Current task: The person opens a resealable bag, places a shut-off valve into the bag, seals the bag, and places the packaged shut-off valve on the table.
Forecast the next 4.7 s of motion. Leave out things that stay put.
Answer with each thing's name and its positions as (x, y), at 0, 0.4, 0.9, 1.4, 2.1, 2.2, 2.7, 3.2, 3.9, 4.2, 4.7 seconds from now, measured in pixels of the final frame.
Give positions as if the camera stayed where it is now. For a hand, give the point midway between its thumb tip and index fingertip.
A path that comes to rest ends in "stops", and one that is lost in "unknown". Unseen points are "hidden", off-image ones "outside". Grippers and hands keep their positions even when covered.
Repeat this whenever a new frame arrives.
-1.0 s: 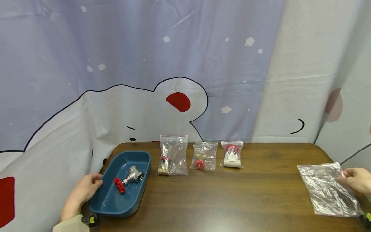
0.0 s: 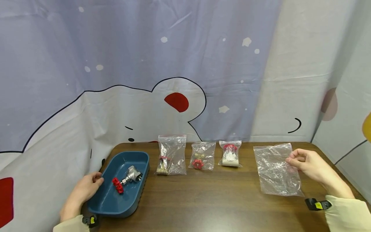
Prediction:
clear resealable plastic bag: (277, 170) (264, 169) (241, 170) (221, 174) (214, 178) (214, 177) (212, 174) (211, 174) (209, 172) (209, 174) (212, 176)
left hand: (104, 175) (109, 167) (148, 159) (182, 157) (203, 164) (203, 163) (204, 159) (200, 157) (195, 157) (198, 159) (200, 159)
right hand: (285, 159) (272, 158) (248, 159) (228, 164) (217, 165) (216, 163) (214, 157) (217, 160) (220, 161) (218, 154) (218, 161)

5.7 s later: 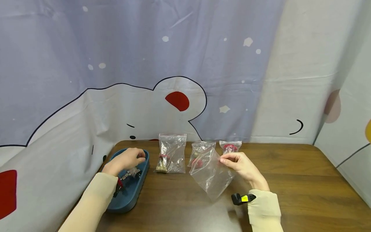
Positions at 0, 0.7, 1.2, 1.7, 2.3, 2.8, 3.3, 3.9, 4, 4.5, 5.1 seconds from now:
silver shut-off valve with red handwheel: (128, 176) (128, 176) (128, 175) (127, 174) (126, 158) (166, 142) (190, 144) (194, 147) (196, 148) (201, 150) (204, 147)
left hand: (146, 158) (136, 160) (136, 165) (131, 160) (131, 145) (161, 129) (180, 132) (183, 137) (185, 137) (190, 139) (193, 139)
right hand: (219, 160) (219, 160) (220, 160) (219, 160) (219, 161) (219, 161) (218, 160) (219, 159) (219, 158) (214, 153) (216, 150)

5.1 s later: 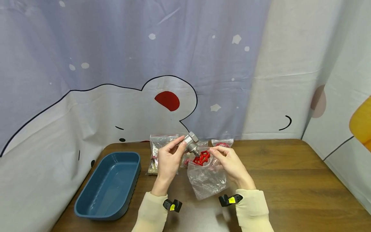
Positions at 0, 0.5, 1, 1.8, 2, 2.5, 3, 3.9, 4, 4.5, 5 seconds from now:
clear resealable plastic bag: (207, 177) (210, 174) (212, 178) (211, 169) (211, 167) (212, 166) (213, 164) (213, 165) (213, 166) (211, 165) (206, 166)
silver shut-off valve with red handwheel: (195, 148) (198, 150) (199, 153) (204, 155) (205, 155) (208, 158) (211, 158) (212, 161) (213, 161) (212, 159) (205, 161)
left hand: (185, 140) (190, 142) (191, 143) (196, 146) (197, 146) (201, 148) (204, 148) (204, 154) (206, 156) (206, 161) (199, 166)
right hand: (208, 150) (209, 148) (209, 152) (213, 143) (213, 143) (215, 144) (217, 143) (219, 144) (219, 145) (220, 145) (216, 147)

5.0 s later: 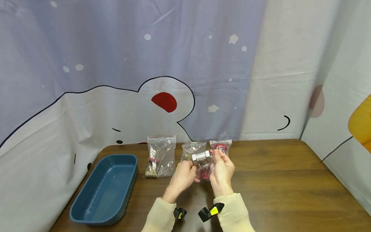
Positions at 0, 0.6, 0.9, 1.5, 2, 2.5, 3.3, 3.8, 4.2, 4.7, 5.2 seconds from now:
clear resealable plastic bag: (204, 168) (195, 165) (193, 165) (195, 172) (192, 173) (192, 176) (191, 176) (193, 174) (193, 171) (198, 182) (199, 180)
silver shut-off valve with red handwheel: (203, 163) (194, 163) (193, 163) (195, 171) (192, 172) (191, 173) (191, 173) (193, 172) (193, 171) (196, 184) (199, 180)
left hand: (197, 167) (182, 159) (183, 159) (186, 162) (180, 163) (180, 167) (181, 171) (182, 165) (181, 159) (186, 159) (189, 164)
right hand: (214, 149) (205, 147) (203, 148) (203, 159) (203, 164) (202, 170) (199, 174) (201, 165) (203, 158) (207, 160) (209, 160)

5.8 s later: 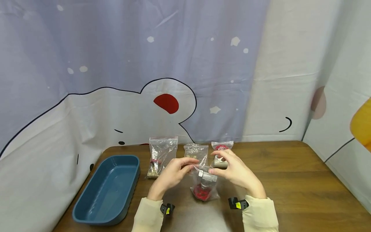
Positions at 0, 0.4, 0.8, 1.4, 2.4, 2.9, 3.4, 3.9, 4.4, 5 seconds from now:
left hand: (197, 164) (194, 161) (194, 166) (192, 170) stops
right hand: (210, 161) (199, 173) (205, 172) (208, 169) (194, 170) (197, 170) (198, 170) (202, 171) (196, 170) (204, 171)

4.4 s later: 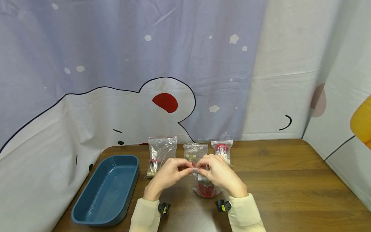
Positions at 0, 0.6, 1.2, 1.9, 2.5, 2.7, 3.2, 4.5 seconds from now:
right hand: (195, 170) (204, 171) (208, 170) (211, 171) (214, 171) (214, 171) (217, 170) (212, 178)

